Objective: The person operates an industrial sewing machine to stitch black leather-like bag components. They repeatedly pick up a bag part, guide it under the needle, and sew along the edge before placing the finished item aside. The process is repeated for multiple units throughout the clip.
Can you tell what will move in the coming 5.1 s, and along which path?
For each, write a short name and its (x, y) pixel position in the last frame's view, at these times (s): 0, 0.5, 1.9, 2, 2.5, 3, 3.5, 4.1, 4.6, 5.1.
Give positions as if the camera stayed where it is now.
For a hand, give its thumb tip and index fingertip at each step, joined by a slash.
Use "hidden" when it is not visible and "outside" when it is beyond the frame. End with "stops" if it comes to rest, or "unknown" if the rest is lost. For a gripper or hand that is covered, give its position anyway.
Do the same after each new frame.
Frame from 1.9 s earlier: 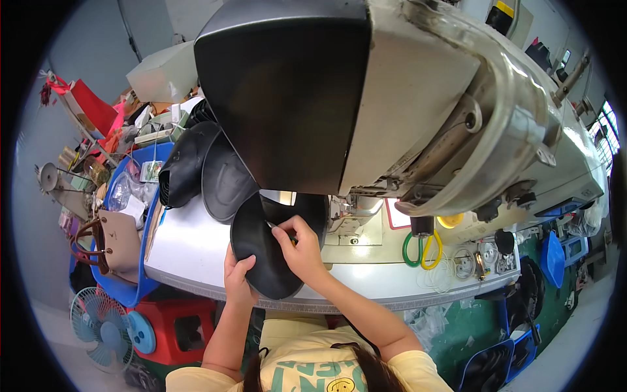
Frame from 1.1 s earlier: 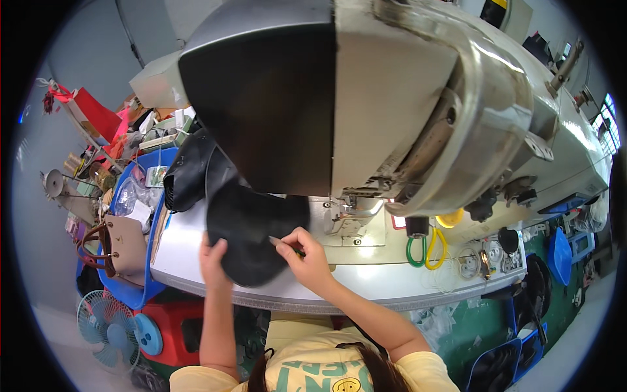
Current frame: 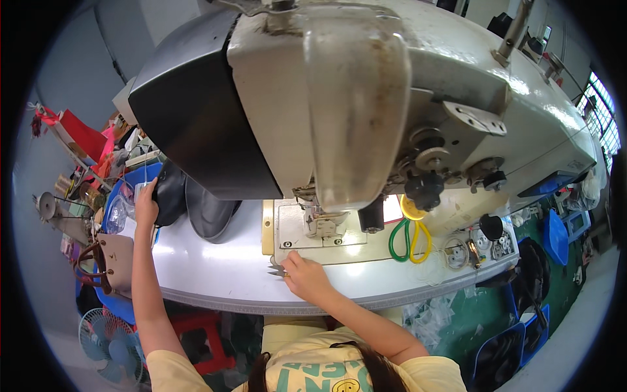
black leather shoe upper: (170, 194) (160, 196) (327, 242) (325, 240) (335, 236) (336, 236) (328, 228) (327, 224) (326, 227) (285, 227)
small thread snips: (280, 270) (285, 271) (379, 237) (380, 239) (376, 245) (371, 252) (366, 259) (353, 255) (382, 231) (344, 283)
left hand: (149, 199)/(155, 180) (135, 195)/(135, 183) (303, 231)/(308, 218) (302, 226)/(310, 215) (308, 222)/(317, 211) (306, 225)/(317, 212) (307, 225)/(316, 212) (309, 217)/(312, 210) (307, 233)/(299, 218) (268, 228)/(281, 213)
right hand: (288, 275)/(286, 266) (288, 273)/(285, 264) (349, 229)/(359, 210) (350, 232)/(359, 211) (360, 220)/(364, 204) (362, 223)/(363, 208) (341, 244)/(354, 214) (338, 237)/(337, 215) (362, 218)/(360, 209) (343, 247)/(342, 241)

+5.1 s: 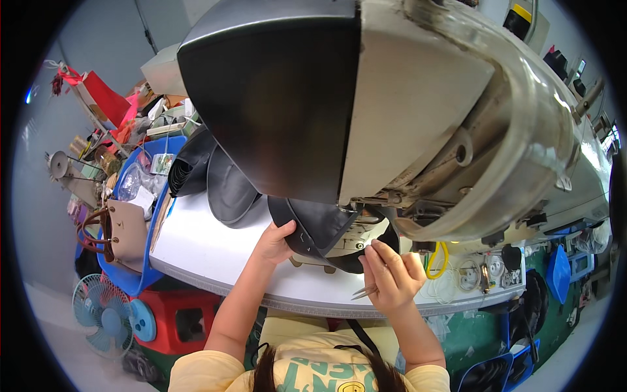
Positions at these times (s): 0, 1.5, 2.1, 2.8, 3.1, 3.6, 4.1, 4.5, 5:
black leather shoe upper: (321, 230) (307, 229) (301, 228) (313, 233) (318, 240) (331, 253) (331, 243) (341, 239) (306, 207)
small thread snips: (364, 292) (367, 283) (343, 282) (357, 279) (366, 276) (396, 261) (402, 240) (398, 237) (354, 276)
left hand: (290, 222)/(305, 208) (297, 244)/(294, 219) (306, 240)/(300, 216) (273, 241)/(280, 218) (289, 268)/(293, 246) (328, 299)/(336, 295) (336, 282)/(343, 281) (363, 342)/(368, 316) (284, 205)/(285, 190)
right hand: (369, 254)/(369, 249) (359, 257)/(361, 247) (338, 260)/(346, 239) (370, 264)/(358, 235) (378, 261)/(363, 236) (398, 248)/(375, 226) (389, 231)/(386, 227) (389, 228)/(386, 222) (341, 264)/(346, 245)

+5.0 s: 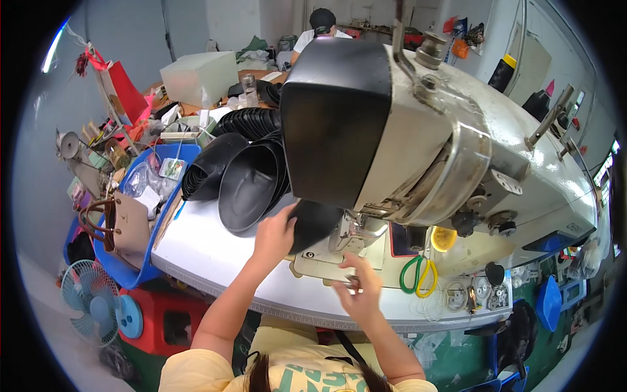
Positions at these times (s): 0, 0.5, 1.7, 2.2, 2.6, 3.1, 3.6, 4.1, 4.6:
black leather shoe upper: (312, 223) (276, 248) (244, 195) stops
black leather shoe upper: (214, 163) (214, 163) (216, 161) (246, 213) (346, 263) (365, 256) (365, 252) (364, 245) (364, 242)
small thread snips: (353, 284) (296, 239) (315, 273) (316, 269) (401, 269) (395, 270) (388, 271) (381, 272) (365, 275)
left hand: (292, 219)/(294, 206) (255, 258)/(269, 261) (198, 170)/(203, 160) (222, 221)/(225, 215) (319, 276)/(321, 272) (339, 242)/(349, 233) (339, 239)/(349, 230) stops
right hand: (341, 274)/(347, 256) (292, 240)/(298, 237) (308, 275)/(316, 270) (299, 273)/(311, 242) (370, 264)/(372, 249) (387, 236)/(392, 230) (385, 237)/(389, 230) (358, 259)/(374, 239) (360, 261)/(364, 237)

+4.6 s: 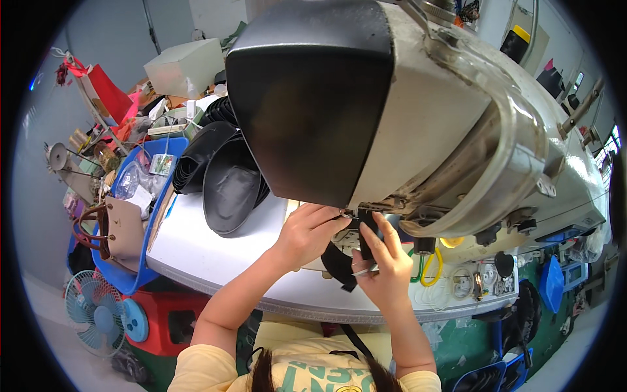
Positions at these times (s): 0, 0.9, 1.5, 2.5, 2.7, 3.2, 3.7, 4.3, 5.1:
black leather shoe upper: (362, 240) (361, 237) (317, 234) (310, 233) (307, 234) (306, 234) (309, 233) (311, 242) (332, 259)
small thread snips: (366, 270) (396, 248) (346, 301) (364, 295) (372, 286) (374, 277) (347, 283) (360, 276) (403, 249)
left hand: (337, 227)/(342, 220) (336, 235)/(338, 221) (292, 235)/(301, 218) (301, 252)/(301, 231) (303, 249)/(302, 229) (311, 246)/(308, 222) (318, 246)/(316, 227) (281, 255)/(291, 236) (335, 297)/(346, 308)
right hand: (360, 254)/(363, 228) (377, 235)/(377, 219) (345, 272)/(347, 262) (361, 280)/(356, 262) (366, 272)/(361, 252) (365, 253)/(370, 237) (359, 267)/(351, 241) (371, 261)/(357, 234) (392, 241)/(380, 230)

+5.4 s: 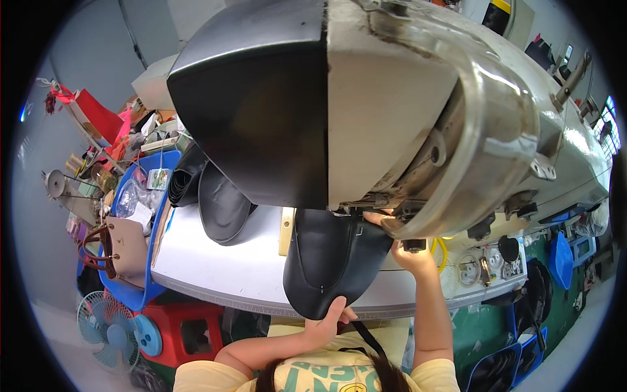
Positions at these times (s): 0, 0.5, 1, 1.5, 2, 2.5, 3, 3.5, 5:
black leather shoe upper: (333, 260) (333, 251) (339, 241) (305, 224) (259, 247) (252, 256) (220, 210) (223, 201) (223, 201)
black leather shoe upper: (188, 173) (188, 173) (188, 173) (188, 173) (188, 173) (188, 173) (188, 173) (194, 163) (278, 253)
small thread snips: hidden hidden hidden (347, 277) (286, 233) (271, 231) (293, 259) (295, 266) (318, 253)
left hand: (339, 296)/(351, 313) (341, 284)/(352, 298) (365, 317)/(371, 291) (286, 226)/(289, 215) (250, 258)/(256, 250) (252, 267)/(257, 254) (205, 226)/(207, 221) (182, 170)/(184, 162) (255, 260)/(259, 254)
right hand: (389, 229)/(386, 230) (396, 226)/(391, 219) (391, 227)/(384, 220) (333, 264)/(335, 241) (284, 237)/(290, 228) (269, 234)/(275, 228) (292, 260)/(294, 254) (298, 267)/(295, 264) (309, 257)/(326, 251)

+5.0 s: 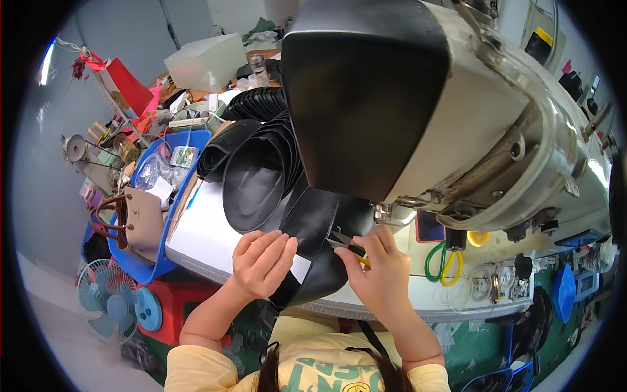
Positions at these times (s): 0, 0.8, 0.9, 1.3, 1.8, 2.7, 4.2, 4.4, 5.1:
black leather shoe upper: (318, 240) (385, 250) (389, 249) (389, 246) (392, 246) (386, 237) (352, 224) (344, 226) (335, 228)
small thread snips: (349, 247) (415, 258) (426, 249) (429, 241) (429, 241) (375, 272) (358, 279) (358, 281) (380, 282)
left hand: (284, 247)/(291, 240) (338, 245)/(349, 240) (351, 242)/(358, 234) (362, 231)/(377, 218) (358, 232)/(376, 218) (360, 228)/(371, 214) (320, 207)/(336, 202) (317, 223)/(329, 208) (320, 245)/(323, 222)
right hand: (340, 250)/(358, 246) (398, 255)/(417, 226) (404, 248)/(414, 224) (408, 241)/(413, 221) (408, 240)/(411, 221) (380, 258)/(384, 232) (373, 264)/(372, 252) (372, 271)/(367, 256) (386, 275)/(382, 255)

